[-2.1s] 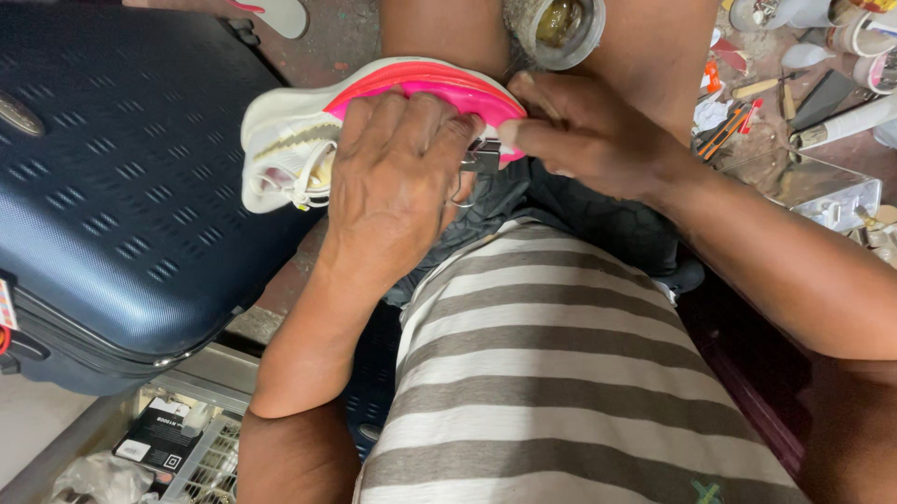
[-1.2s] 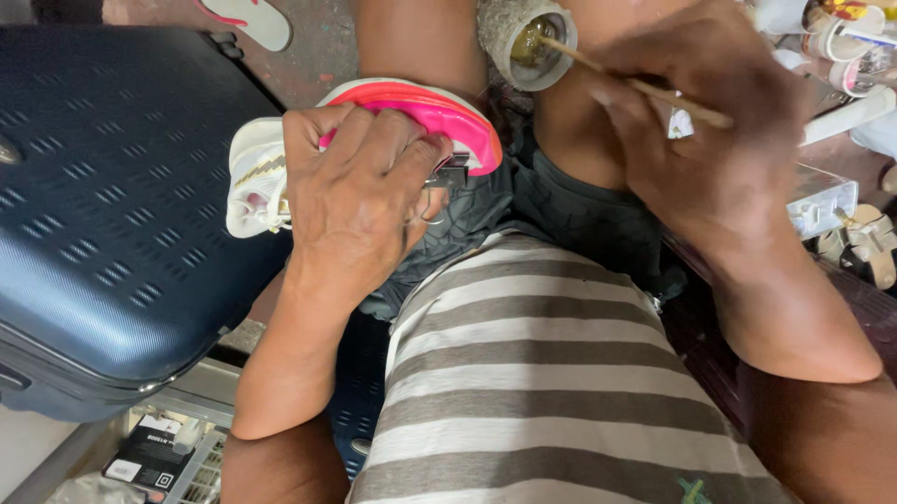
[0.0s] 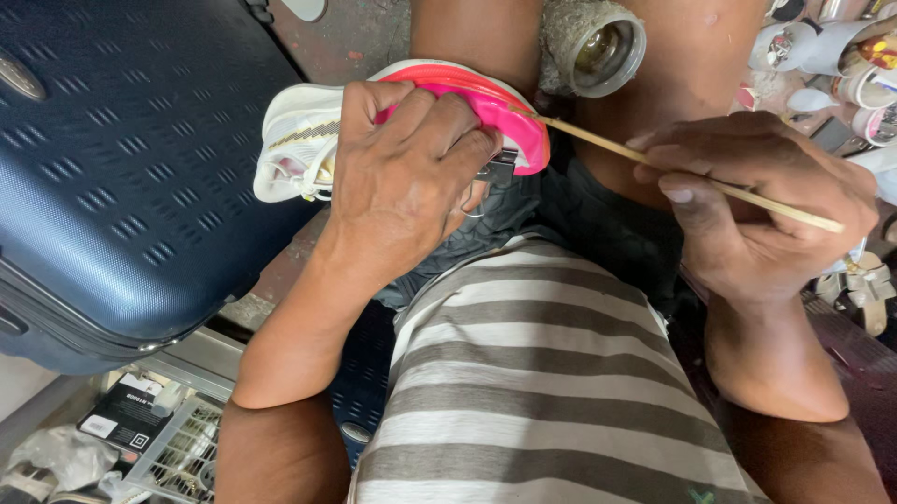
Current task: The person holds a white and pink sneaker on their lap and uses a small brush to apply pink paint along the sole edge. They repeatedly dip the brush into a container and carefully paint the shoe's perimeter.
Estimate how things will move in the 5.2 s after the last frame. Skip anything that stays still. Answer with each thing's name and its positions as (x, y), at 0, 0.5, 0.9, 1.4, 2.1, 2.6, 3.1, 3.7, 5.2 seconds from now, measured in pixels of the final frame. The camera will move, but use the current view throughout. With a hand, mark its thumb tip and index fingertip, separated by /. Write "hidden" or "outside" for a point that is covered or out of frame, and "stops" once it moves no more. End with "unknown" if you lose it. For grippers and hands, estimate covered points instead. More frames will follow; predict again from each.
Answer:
thin wooden brush stick: (690, 174) (635, 158) (671, 186) (622, 162) (685, 193) (643, 199) (692, 214) (646, 196) (673, 166)
right hand: (666, 155)/(671, 156) (617, 147)/(631, 147) (650, 171)/(658, 160) (608, 151)/(617, 147) (652, 167)/(659, 167) (623, 180)/(644, 177) (653, 184)/(663, 181) (620, 176)/(638, 170) (638, 161)/(650, 154)

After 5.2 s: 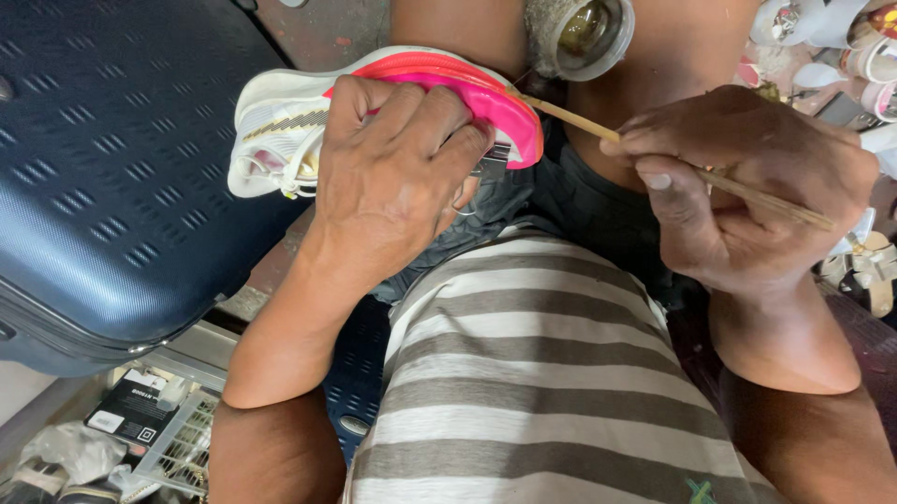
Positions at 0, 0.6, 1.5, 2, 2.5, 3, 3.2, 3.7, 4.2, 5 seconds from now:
thin wooden brush stick: (673, 160) (672, 183) (645, 169) (648, 179) (663, 170) (663, 50) (657, 39) (693, 163) (647, 169) (612, 161)
right hand: (635, 155)/(648, 147) (634, 173)/(646, 167) (610, 157)/(618, 154) (613, 153)/(624, 161) (623, 164)/(637, 162) (640, 60)/(639, 60) (650, 42)/(642, 43) (652, 154)/(649, 144) (604, 154)/(610, 150) (567, 168)/(586, 151)

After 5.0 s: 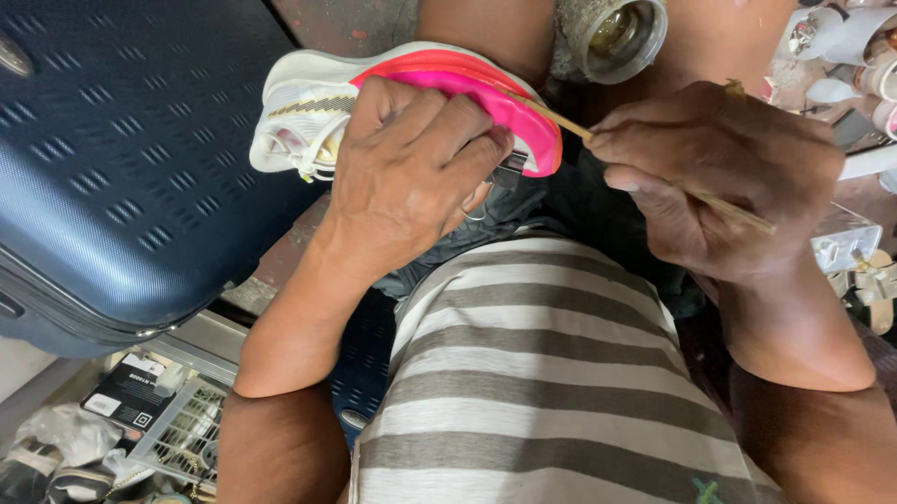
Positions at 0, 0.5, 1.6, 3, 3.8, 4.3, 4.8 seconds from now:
white and pink sneaker: (402, 106) (393, 116) stops
thin wooden brush stick: (641, 162) (631, 183) (788, 99) (626, 195) (600, 176) (600, 176) (696, 192)
left hand: (479, 178)/(492, 148) (479, 176)/(488, 155) (484, 159)/(484, 161) (476, 174)/(492, 151) (482, 171)/(491, 154) (485, 164)/(490, 154) (479, 163)/(489, 152)
right hand: (596, 167)/(615, 152) (604, 185)/(608, 181) (686, 67)/(699, 63) (620, 193)/(636, 181) (581, 175)/(593, 172) (589, 172)/(591, 171) (676, 176)/(679, 166)

